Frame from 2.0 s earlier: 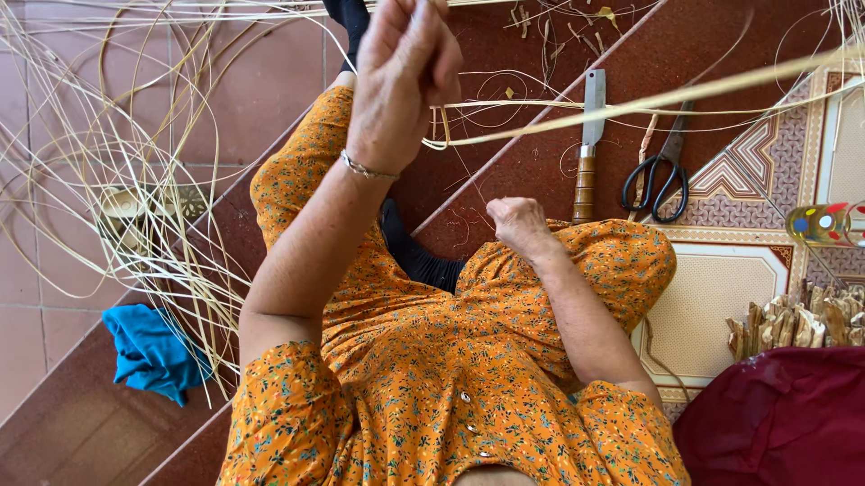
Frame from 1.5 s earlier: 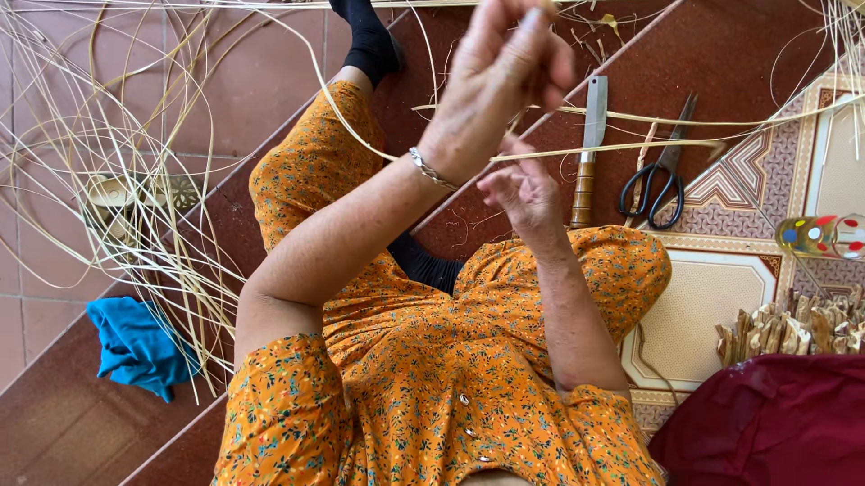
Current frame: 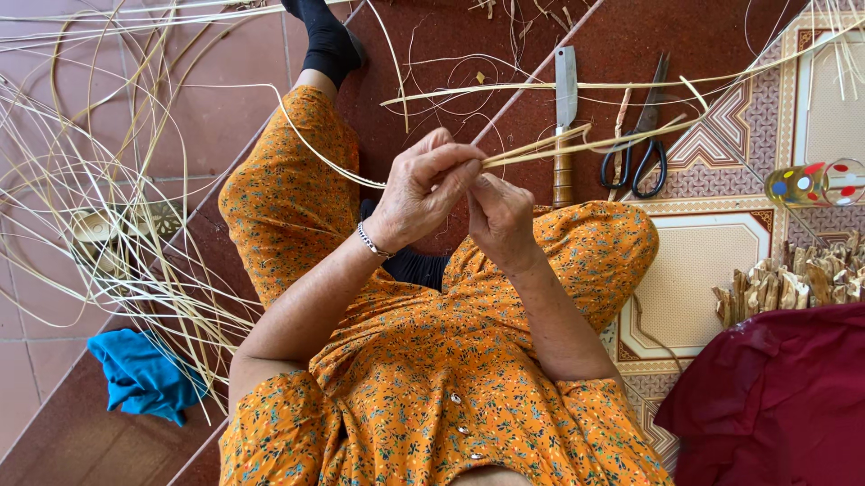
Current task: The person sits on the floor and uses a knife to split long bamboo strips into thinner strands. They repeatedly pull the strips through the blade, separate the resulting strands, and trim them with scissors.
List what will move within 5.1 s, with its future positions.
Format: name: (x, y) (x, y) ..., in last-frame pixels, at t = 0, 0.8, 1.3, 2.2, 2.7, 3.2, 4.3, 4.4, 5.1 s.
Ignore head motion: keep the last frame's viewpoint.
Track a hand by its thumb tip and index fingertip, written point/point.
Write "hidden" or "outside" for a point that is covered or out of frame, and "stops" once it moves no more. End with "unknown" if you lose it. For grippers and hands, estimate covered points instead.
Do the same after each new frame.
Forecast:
long split bamboo strips: (489, 162) (464, 114) (458, 110) hidden hidden hidden (473, 138) (473, 142) (487, 202)
left hand: (474, 164)/(480, 151) (451, 126)/(459, 126) (450, 124)/(459, 122) unknown
right hand: (465, 182)/(459, 171) (469, 161)/(459, 143) (510, 155)/(498, 159) (446, 205)/(449, 219) (501, 202)/(510, 222) (444, 143)/(451, 89) (596, 103)/(578, 104) (597, 106)/(579, 105) (550, 197)/(543, 188)

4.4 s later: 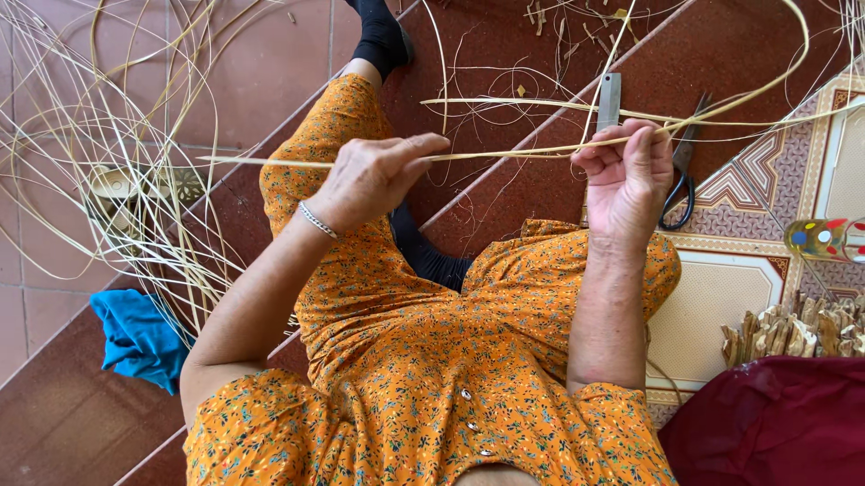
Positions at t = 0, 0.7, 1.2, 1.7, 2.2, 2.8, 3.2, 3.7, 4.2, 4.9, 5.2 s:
long split bamboo strips: (514, 153) (521, 212) (602, 379) (326, 375) (529, 399) (439, 284) (448, 274) (412, 218) (404, 185) (418, 174) (436, 159)
left hand: (425, 161)/(434, 142) (466, 207)/(474, 206) (441, 399)/(452, 376) (376, 476)/(383, 449) (386, 304)/(384, 279) (408, 283)/(414, 272) (421, 270)/(412, 259) (399, 224)/(394, 220) (391, 188)/(392, 186) (409, 171)/(409, 170) (446, 156)/(449, 154)
right hand: (641, 134)/(623, 131) (587, 216)/(581, 206) (632, 384)/(631, 373) (682, 421)/(665, 422) (617, 219)/(602, 215) (605, 147)/(586, 140) (490, 273)/(473, 257) (502, 153)/(492, 166) (501, 115)/(488, 124) (442, 142)/(429, 153) (476, 113)/(463, 123)

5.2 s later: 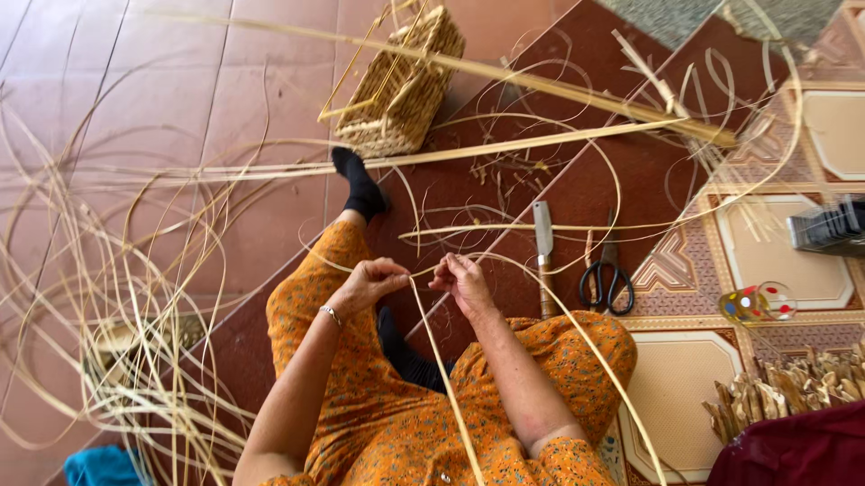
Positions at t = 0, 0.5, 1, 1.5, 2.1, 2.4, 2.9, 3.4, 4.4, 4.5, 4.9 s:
long split bamboo strips: (414, 278) (426, 264) (440, 282) (441, 291) (457, 273) (477, 322) (548, 469) (454, 379) (456, 286) (447, 291) (432, 341)
left hand: (421, 274)/(424, 273) (435, 256)/(438, 254) (448, 272)/(449, 271) (450, 272)/(454, 266) (462, 272)/(450, 275) (472, 340)/(470, 327) outside (451, 397)/(451, 378) (408, 444)/(413, 432) (397, 390)/(404, 384) (363, 350)/(362, 354)
right hand: (442, 239)/(433, 248) (483, 225)/(466, 233) (442, 253)/(438, 264) (453, 244)/(444, 256) (453, 258)/(448, 254) (494, 290)/(484, 296) (555, 475)/(534, 468) (488, 279)/(476, 286) (473, 268)/(468, 271) (450, 282)/(446, 282) (408, 333)/(400, 317)

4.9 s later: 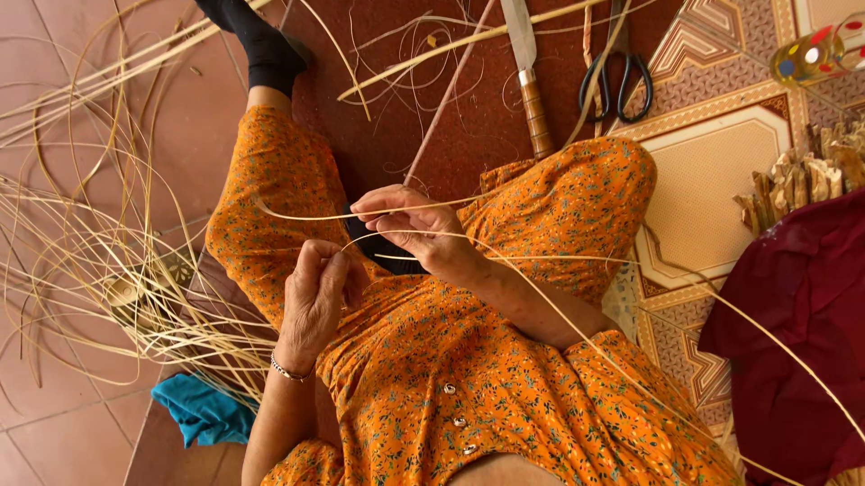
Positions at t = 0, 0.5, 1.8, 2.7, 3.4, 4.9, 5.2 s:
long split bamboo strips: (412, 223) (417, 250) (416, 261) (370, 214) (283, 174) (319, 213) (319, 165)
left hand: (341, 252)/(343, 257) (364, 231)/(358, 226) (287, 327)/(292, 321) (251, 310)/(219, 278) (265, 230)/(265, 219) (179, 364)/(176, 354) (164, 374)/(161, 376)
right hand: (381, 225)/(364, 211) (369, 290)/(359, 279) (489, 212)/(467, 177) (413, 172)/(379, 165) (452, 148)/(429, 157) (385, 81)/(337, 64) (371, 31)/(342, 17)

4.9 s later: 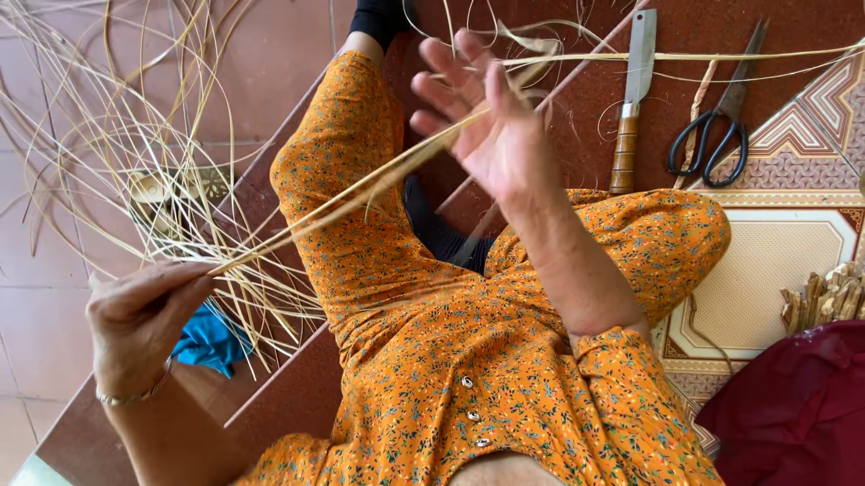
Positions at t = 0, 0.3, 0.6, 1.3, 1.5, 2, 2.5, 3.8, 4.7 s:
long split bamboo strips: (378, 178) (396, 132) (416, 174) (469, 148) (466, 152) (489, 185) (398, 111) (474, 172) (457, 169)
left hand: (203, 282)/(203, 271) (171, 286)/(168, 286) (245, 254)/(225, 220) (447, 170)/(446, 173) (446, 175)/(445, 175) (476, 200)/(470, 192) (397, 128)/(403, 124) (436, 208)/(445, 202) (434, 190)/(439, 177)
right hand: (508, 72)/(460, 39) (510, 18)/outside (477, 89)/(443, 84) (499, 173)/(491, 108) (502, 161)/(487, 139) (528, 150)/(501, 146) (453, 198)/(444, 184) (520, 143)/(508, 139) (441, 198)/(443, 205)

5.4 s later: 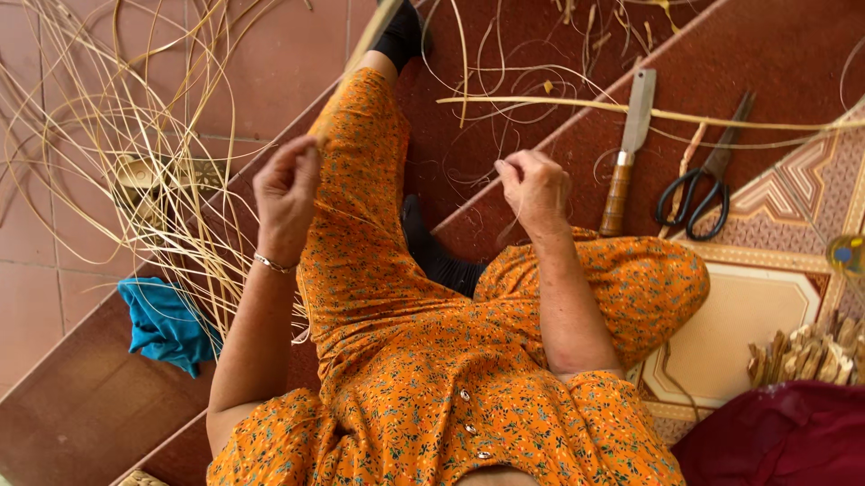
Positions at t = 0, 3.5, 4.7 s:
long split bamboo strips: (338, 94) (440, 169) (327, 141)
left hand: (319, 154)/(326, 142) outside/(46, 104) (355, 155)/(371, 156)
right hand: (490, 168)/(505, 155) (555, 50)/(543, 45) (655, 200)/(698, 178)

